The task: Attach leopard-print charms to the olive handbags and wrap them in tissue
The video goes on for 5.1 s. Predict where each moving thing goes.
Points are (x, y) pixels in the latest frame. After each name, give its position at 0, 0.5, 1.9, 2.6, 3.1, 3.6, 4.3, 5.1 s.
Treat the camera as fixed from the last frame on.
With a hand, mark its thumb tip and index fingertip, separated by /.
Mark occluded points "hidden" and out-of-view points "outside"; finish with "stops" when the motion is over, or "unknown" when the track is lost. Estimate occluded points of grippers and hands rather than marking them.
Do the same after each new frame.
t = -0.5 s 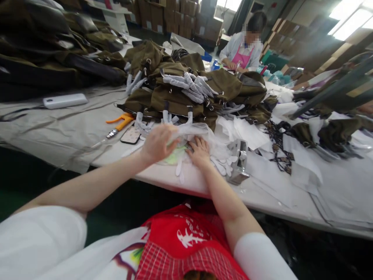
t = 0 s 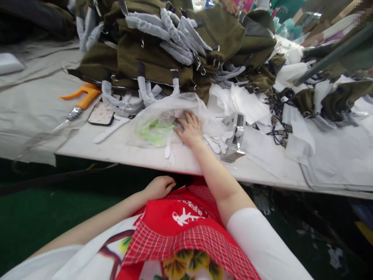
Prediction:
clear plastic bag with green tags: (172, 123) (170, 123) (175, 124) (171, 134) stops
left hand: (175, 184)/(176, 188) (162, 189)/(164, 189) (120, 204)/(105, 200) (125, 200)/(115, 192) (131, 189)/(120, 179) (140, 155)/(127, 132) (142, 153)/(134, 133) (139, 96)/(144, 88)
right hand: (175, 129)/(177, 120) (176, 129)/(178, 121) (179, 130)/(181, 122) (186, 156)/(186, 145) (187, 157)/(186, 147) (183, 164)/(182, 151) (185, 164)/(184, 154) (187, 160)/(183, 152)

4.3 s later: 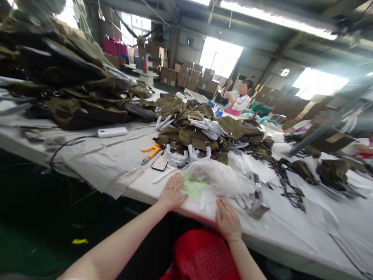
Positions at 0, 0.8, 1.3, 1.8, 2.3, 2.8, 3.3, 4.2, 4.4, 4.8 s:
olive handbag with white-wrapped handles: (196, 140) (196, 141) (197, 134) (151, 260) (161, 229) (165, 240) (182, 254) (186, 257) stops
left hand: (186, 194)/(183, 177) (191, 153)/(194, 150) (208, 98)/(207, 95) (176, 183)/(161, 187) (178, 195)/(172, 190) (168, 227)/(165, 218) (168, 248)/(168, 251) (170, 229)/(170, 222) (176, 232)/(174, 225) (178, 229)/(175, 224)
right hand: (219, 211)/(217, 200) (217, 209)/(214, 199) (220, 210)/(217, 206) (220, 207)/(219, 203) (188, 250)/(186, 221) outside/(206, 276) (191, 201)/(189, 191) (163, 279)/outside (156, 266)/(157, 272) (171, 252)/(171, 257)

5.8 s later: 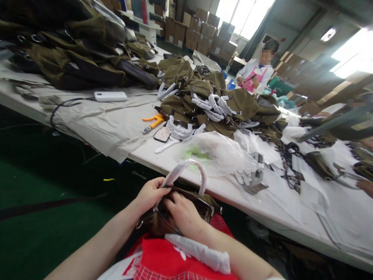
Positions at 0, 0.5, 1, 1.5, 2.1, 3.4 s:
left hand: (173, 189)/(172, 186) (171, 189)/(170, 187) (171, 188)/(170, 184) (171, 193)/(171, 191) (171, 195)/(172, 192) (170, 196)/(170, 193)
right hand: (168, 210)/(163, 203) (164, 211)/(161, 207) (164, 221)/(170, 220) (208, 154)/(204, 158) (201, 163)/(205, 157) (211, 160)/(210, 156)

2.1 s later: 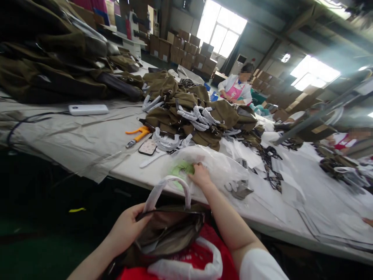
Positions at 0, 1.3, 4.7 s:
olive handbag with white-wrapped handles: (166, 232) (166, 235) (192, 226)
right hand: (189, 174)/(193, 167) (199, 170)/(198, 165) (177, 209)/(174, 199)

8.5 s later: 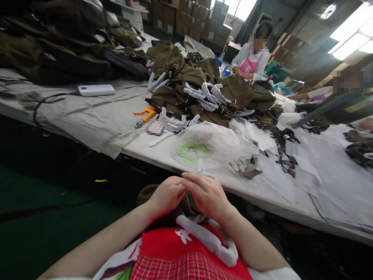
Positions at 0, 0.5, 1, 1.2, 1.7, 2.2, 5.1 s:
olive handbag with white-wrapped handles: (178, 212) (174, 204) (174, 205) (174, 203) (177, 200) (173, 202) hidden
left hand: (187, 190)/(190, 190) (178, 180)/(181, 186) (178, 178)/(182, 186) (178, 180)/(182, 186) (174, 183)/(176, 186) (173, 174)/(171, 181) (292, 136)/(292, 133)
right hand: (194, 186)/(184, 179) (191, 188)/(192, 200) (189, 193)/(190, 205) (187, 193)/(187, 204) (182, 185)/(182, 192) (176, 187)/(176, 193) unknown

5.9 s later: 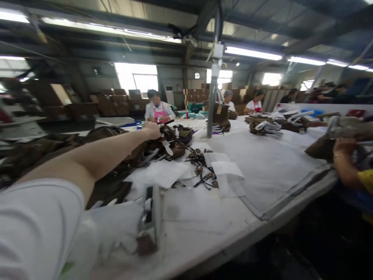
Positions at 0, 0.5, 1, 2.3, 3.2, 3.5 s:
coiled black strap with white tag: (166, 132) outside outside outside outside outside
bunch of coiled black straps: (163, 137) outside outside outside stops
left hand: (164, 135)/(159, 132) outside outside outside outside outside

